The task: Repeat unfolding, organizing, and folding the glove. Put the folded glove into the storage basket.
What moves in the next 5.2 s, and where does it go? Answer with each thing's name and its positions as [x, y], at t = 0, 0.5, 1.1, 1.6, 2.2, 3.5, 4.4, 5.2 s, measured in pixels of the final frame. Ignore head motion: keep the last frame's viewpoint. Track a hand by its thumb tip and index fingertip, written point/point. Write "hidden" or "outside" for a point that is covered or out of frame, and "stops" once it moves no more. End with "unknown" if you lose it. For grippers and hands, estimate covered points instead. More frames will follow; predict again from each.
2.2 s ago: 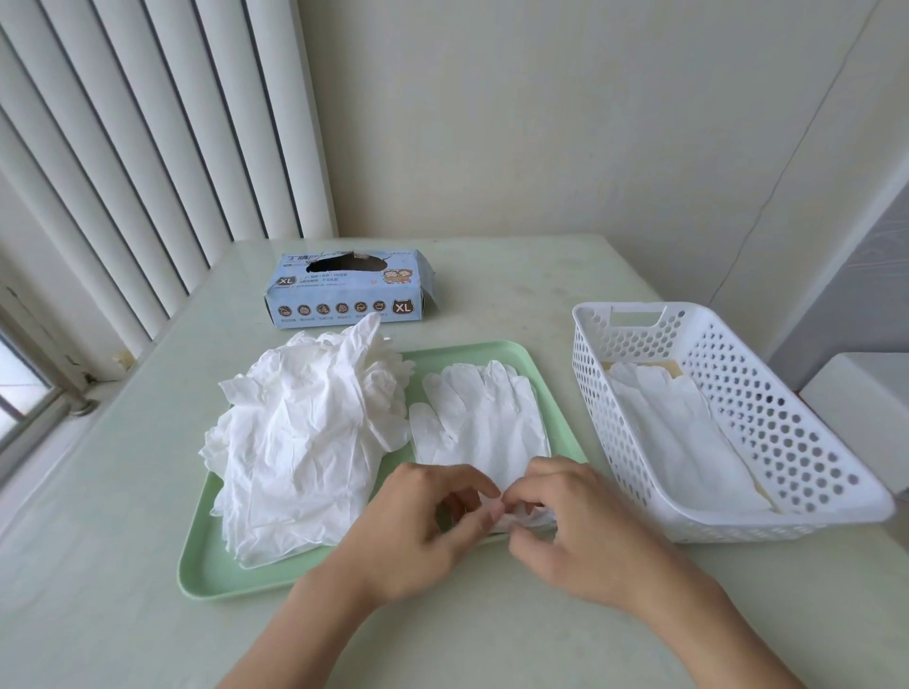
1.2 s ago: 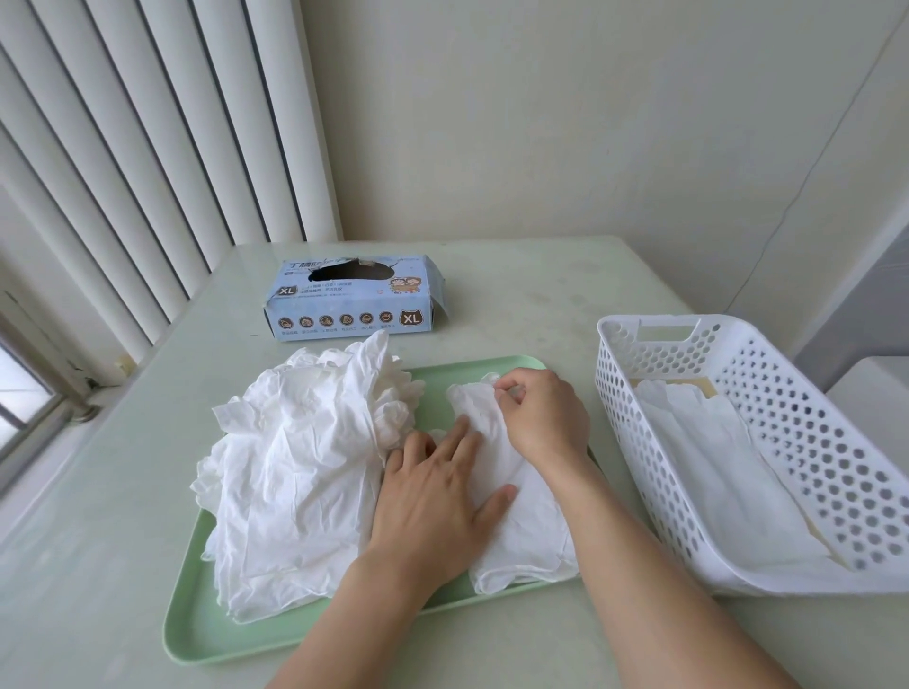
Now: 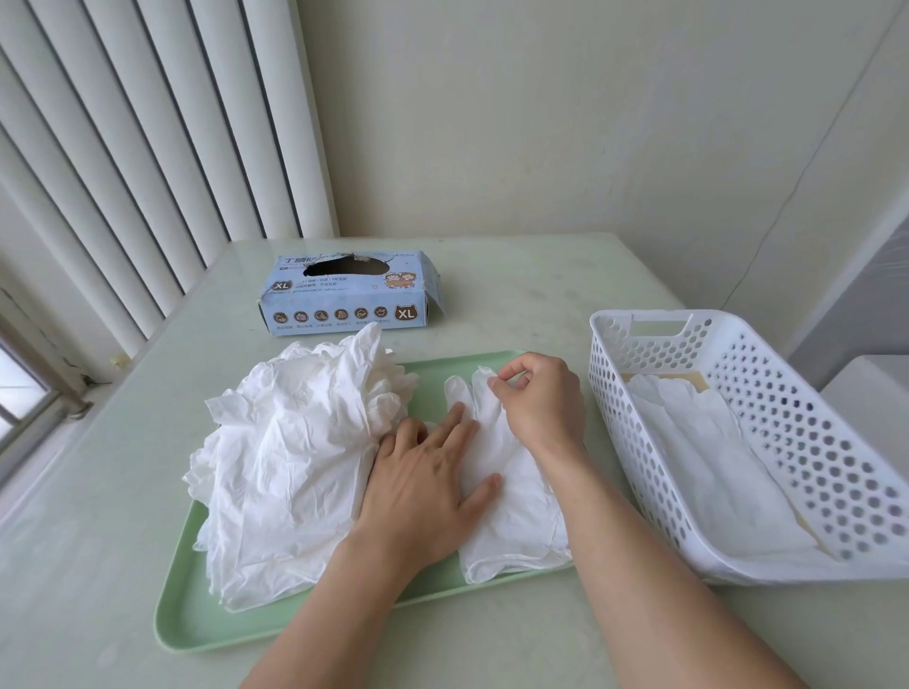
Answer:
white disposable glove: [508, 479] [502, 472] [497, 470] [500, 471] [502, 470] [792, 387] [741, 441] [721, 442]
left hand: [497, 469]/[476, 411] [497, 485]/[462, 448] [486, 480]/[471, 444] [540, 599]/[518, 532] [548, 564]/[519, 533] [832, 227]/[761, 266] [721, 482]/[715, 470] [713, 507]/[751, 529]
right hand: [491, 375]/[503, 380] [528, 392]/[523, 381] [524, 463]/[522, 449] [525, 540]/[527, 494] [543, 500]/[532, 472] [865, 231]/[834, 226] [787, 505]/[771, 507] [738, 404]/[682, 366]

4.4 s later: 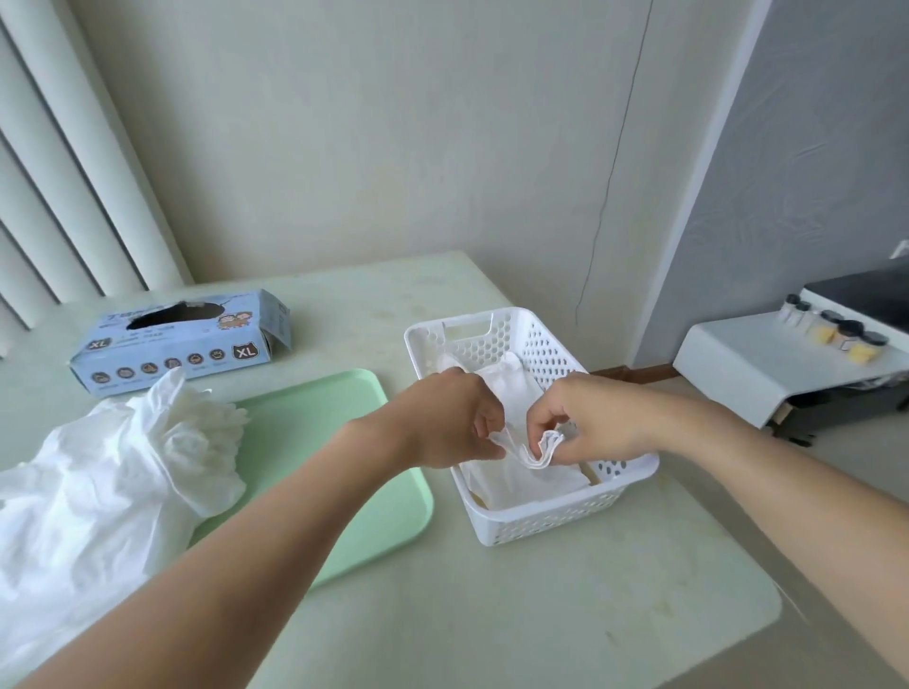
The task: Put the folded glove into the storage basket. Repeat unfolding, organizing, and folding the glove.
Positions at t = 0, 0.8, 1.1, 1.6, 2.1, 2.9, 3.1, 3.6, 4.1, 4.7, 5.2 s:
white disposable glove: [511, 412] [512, 416] [510, 425] [450, 436] stops
white disposable glove: hidden hidden hidden hidden [27, 545] [146, 405] [77, 431] [104, 515] [111, 330] [241, 498] [294, 494]
left hand: [498, 449]/[494, 440] [493, 472]/[535, 484] [503, 473]/[539, 487] [315, 360]/[337, 344] [52, 509]/[95, 453] [126, 484]/[97, 397] [254, 441]/[248, 391] [186, 426]/[246, 431] [183, 296]/[208, 315] [261, 565]/[287, 561] [328, 526]/[308, 508]
right hand: [548, 457]/[536, 461] [525, 382]/[487, 358] [528, 490]/[481, 411] [399, 426]/[375, 372] [93, 610]/[108, 501] [267, 378]/[249, 382] [207, 408]/[180, 428] [251, 403]/[268, 402] [278, 311]/[276, 258] [329, 552]/[314, 551] [323, 414]/[335, 416]

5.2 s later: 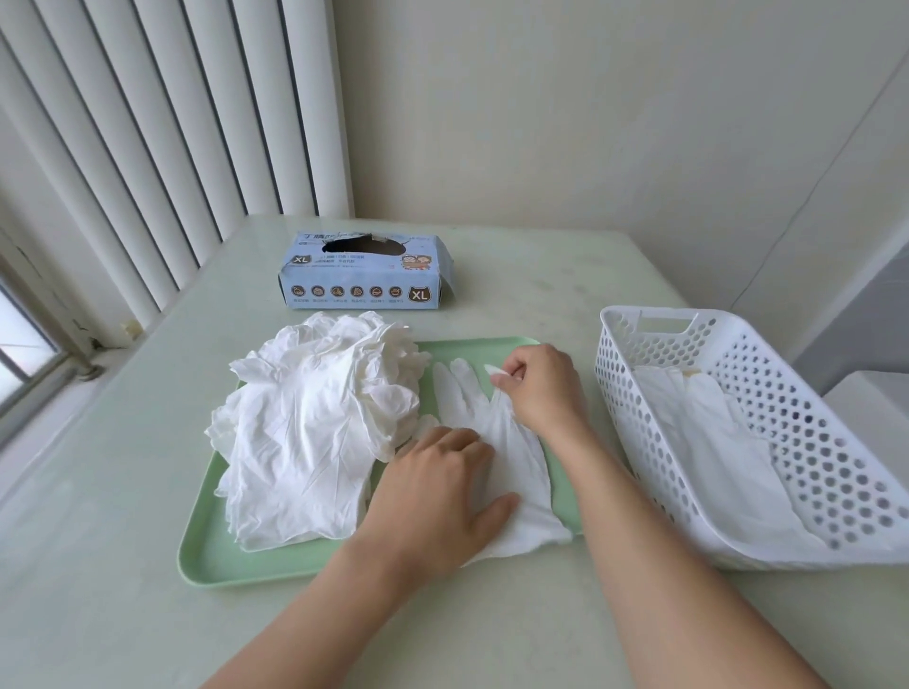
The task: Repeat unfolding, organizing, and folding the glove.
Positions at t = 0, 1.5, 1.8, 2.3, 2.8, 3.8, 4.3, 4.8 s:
white disposable glove: [500, 455] [466, 477] [466, 477] [466, 477] hidden hidden hidden hidden
white disposable glove: hidden [384, 401] [479, 308] [514, 420] [513, 468] [489, 426] [498, 454] [493, 441]
left hand: [521, 494]/[488, 468] [304, 359]/[307, 326] [363, 415]/[315, 323] [509, 354]/[520, 354] [517, 385]/[506, 416] [506, 521]/[510, 524] [413, 465]/[442, 408] [408, 397]/[425, 368]
right hand: [494, 376]/[505, 381] [416, 377]/[401, 389] [522, 309]/[519, 305] [515, 366]/[524, 394] [542, 398]/[544, 408] [541, 495]/[553, 499] [517, 396]/[518, 366] [510, 381]/[514, 362]

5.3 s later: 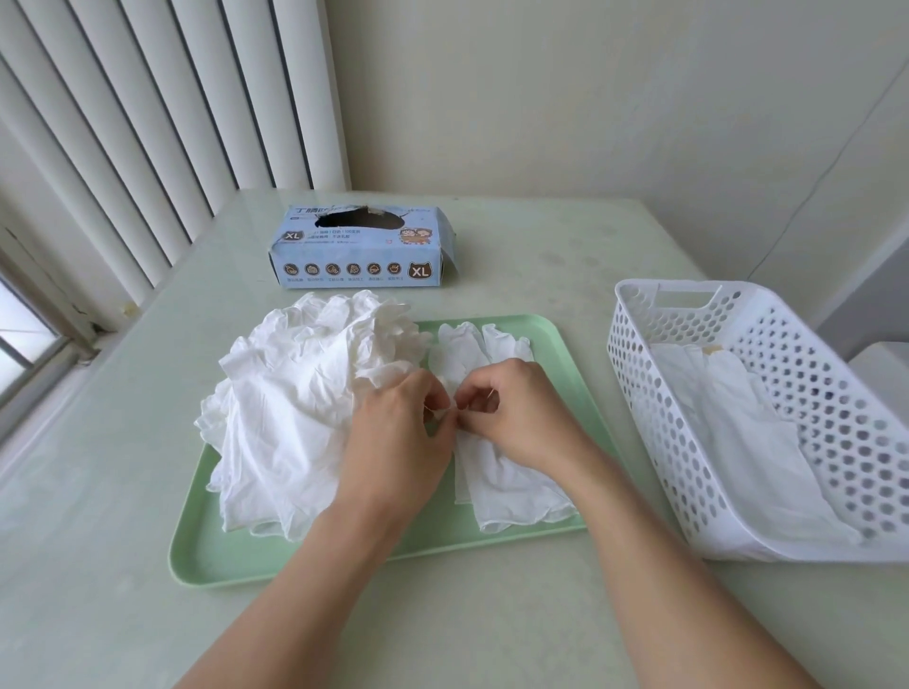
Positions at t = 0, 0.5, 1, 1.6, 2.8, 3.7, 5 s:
white disposable glove: [494, 440] [487, 427] [497, 437] [504, 442] [506, 442] [510, 433] [510, 430]
left hand: [445, 410]/[444, 408] [447, 440]/[443, 410] [461, 448]/[443, 366] [488, 430]/[473, 416] [486, 427]/[464, 366] [504, 429]/[469, 373] [510, 440]/[476, 400]
right hand: [461, 418]/[456, 412] [454, 371]/[454, 367] [466, 407]/[470, 373] [471, 371]/[464, 357] [472, 362]/[463, 346] [501, 363]/[491, 341] [530, 344]/[520, 323]

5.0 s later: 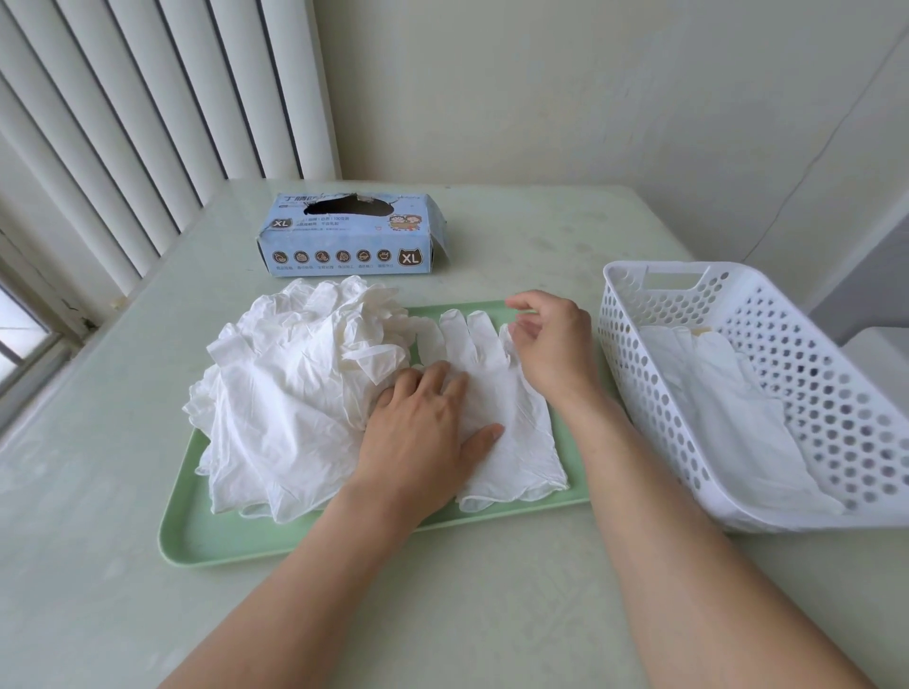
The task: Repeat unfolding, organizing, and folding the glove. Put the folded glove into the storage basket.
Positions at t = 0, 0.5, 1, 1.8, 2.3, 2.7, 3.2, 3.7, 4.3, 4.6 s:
white disposable glove: [500, 412] [488, 399] [488, 387] [751, 392] [829, 202] [745, 364] [733, 384] [713, 397] [696, 418] [725, 428]
left hand: [499, 420]/[465, 382] [525, 505]/[470, 473] [501, 462]/[486, 422] outside outside [742, 395]/[725, 392] [756, 488]/[752, 493] [760, 492]/[754, 487] [675, 387]/[654, 397] [666, 345]/[681, 352]
right hand: [519, 326]/[509, 306] [507, 469]/[529, 425] [520, 416]/[530, 375] outside outside [819, 423]/[828, 416] [810, 479]/[778, 467] [703, 425]/[663, 340] [740, 508]/[654, 375] [714, 419]/[707, 409]

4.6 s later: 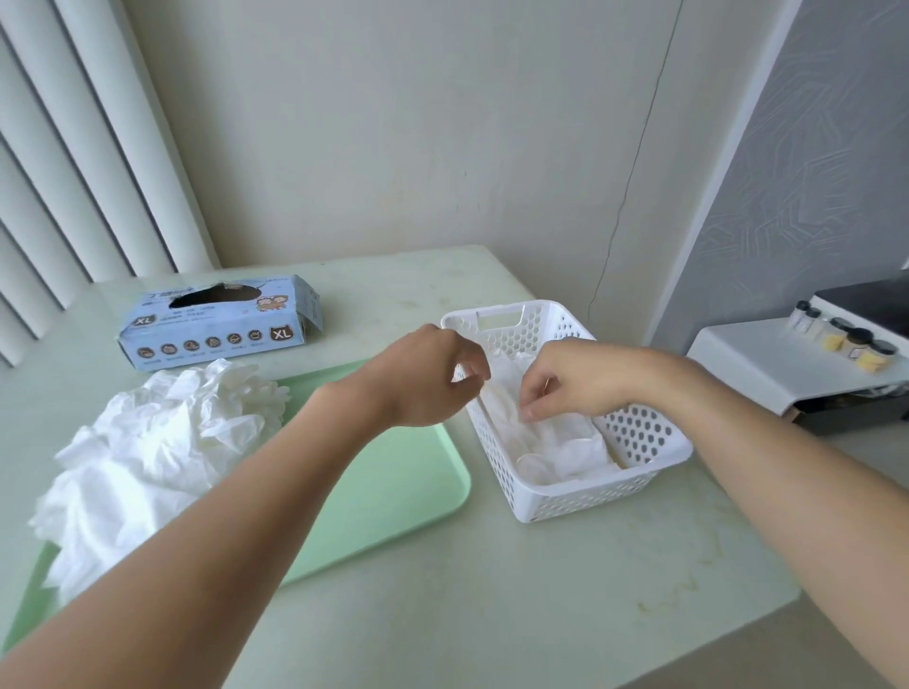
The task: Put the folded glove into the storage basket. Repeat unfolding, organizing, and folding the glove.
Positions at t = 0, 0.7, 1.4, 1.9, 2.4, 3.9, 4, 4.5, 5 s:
white disposable glove: hidden hidden [198, 474] [332, 374] [315, 440] [330, 451] [330, 453] [325, 451] [332, 454]
left hand: [473, 374]/[489, 377] [388, 378]/[402, 373] [171, 500]/[112, 415] [161, 481]/[99, 410] [315, 408]/[325, 380] [317, 532]/[327, 523] [346, 532]/[335, 521] [344, 512]/[345, 486] [89, 468]/[122, 439]
right hand: [523, 425]/[522, 418] [513, 444]/[494, 392] [211, 478]/[208, 478] [342, 363]/[344, 352] [324, 381]/[332, 335] [384, 478]/[359, 500] [382, 461]/[367, 487] [334, 455]/[344, 396] [147, 546]/[150, 525]

